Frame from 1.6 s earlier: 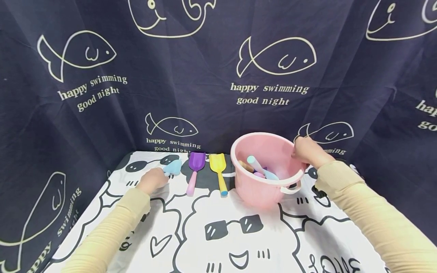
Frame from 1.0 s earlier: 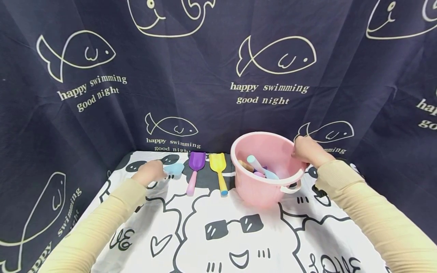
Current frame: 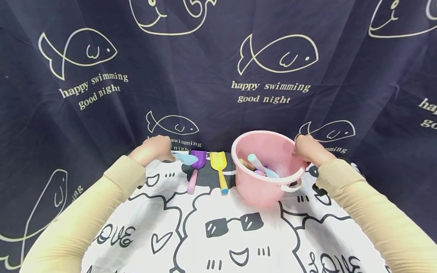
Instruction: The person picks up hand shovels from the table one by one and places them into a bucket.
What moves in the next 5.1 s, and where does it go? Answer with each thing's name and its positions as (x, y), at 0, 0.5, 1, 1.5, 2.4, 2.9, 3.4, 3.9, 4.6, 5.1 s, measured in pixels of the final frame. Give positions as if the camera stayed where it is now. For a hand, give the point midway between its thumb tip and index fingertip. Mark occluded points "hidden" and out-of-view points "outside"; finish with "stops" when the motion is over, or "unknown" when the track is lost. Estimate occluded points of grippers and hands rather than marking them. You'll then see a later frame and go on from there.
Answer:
light blue shovel with pale handle: (178, 157) (191, 141) (212, 133) (235, 137) (259, 151) (264, 152) (262, 157) (262, 163) (262, 166) (262, 166)
left hand: (174, 158) (185, 142) (203, 135) (225, 137) (256, 150) (260, 151) (261, 153) (259, 155) (259, 156) (261, 153)

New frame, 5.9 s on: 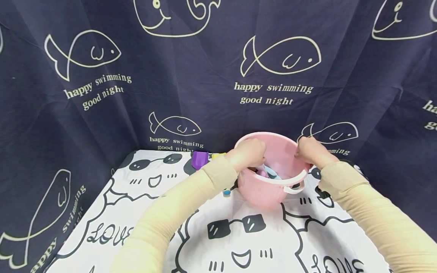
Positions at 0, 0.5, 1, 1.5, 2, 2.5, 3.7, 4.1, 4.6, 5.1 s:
light blue shovel with pale handle: (267, 169) (264, 160) stops
purple shovel with pink handle: (198, 166) (198, 166) (198, 166) (198, 166) (198, 166) (200, 170) (194, 167) (189, 160) (192, 147) (210, 136)
left hand: (265, 158) (258, 149) (227, 144) (204, 159) (200, 172) (201, 180) (194, 173) (188, 164) (187, 150) (202, 138)

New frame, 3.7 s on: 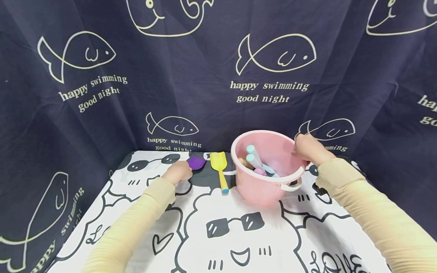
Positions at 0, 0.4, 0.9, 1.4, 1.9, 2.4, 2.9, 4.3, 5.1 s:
purple shovel with pink handle: (190, 167) (184, 160) (187, 147) (203, 136) (233, 140) (251, 152) (261, 161) (269, 167) (267, 167)
left hand: (192, 173) (185, 163) (184, 150) (198, 138) (226, 142) (248, 152) (259, 158) (270, 162) (265, 162)

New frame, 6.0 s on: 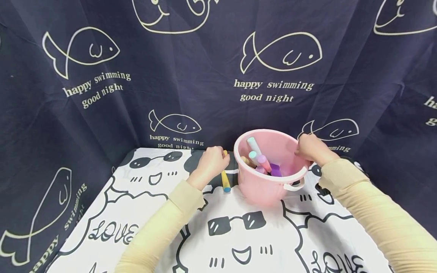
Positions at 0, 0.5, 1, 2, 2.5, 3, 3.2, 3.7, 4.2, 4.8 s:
yellow shovel with blue-tipped handle: (223, 173) (223, 173) (223, 168) (216, 164) (209, 162) (201, 159) (199, 153) (207, 145) (214, 134) (239, 131)
left hand: (227, 159) (224, 171) (228, 176) (216, 172) (208, 167) (200, 163) (197, 158) (200, 151) (207, 139) (229, 135)

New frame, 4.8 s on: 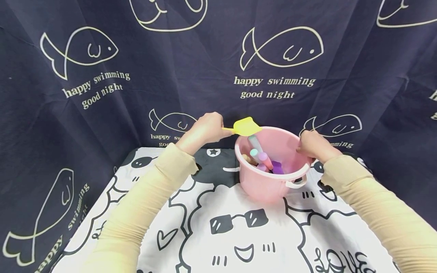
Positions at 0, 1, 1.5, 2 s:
yellow shovel with blue-tipped handle: (235, 130) (261, 141) (263, 148) hidden
left hand: (229, 133) (258, 142) (263, 144) unknown

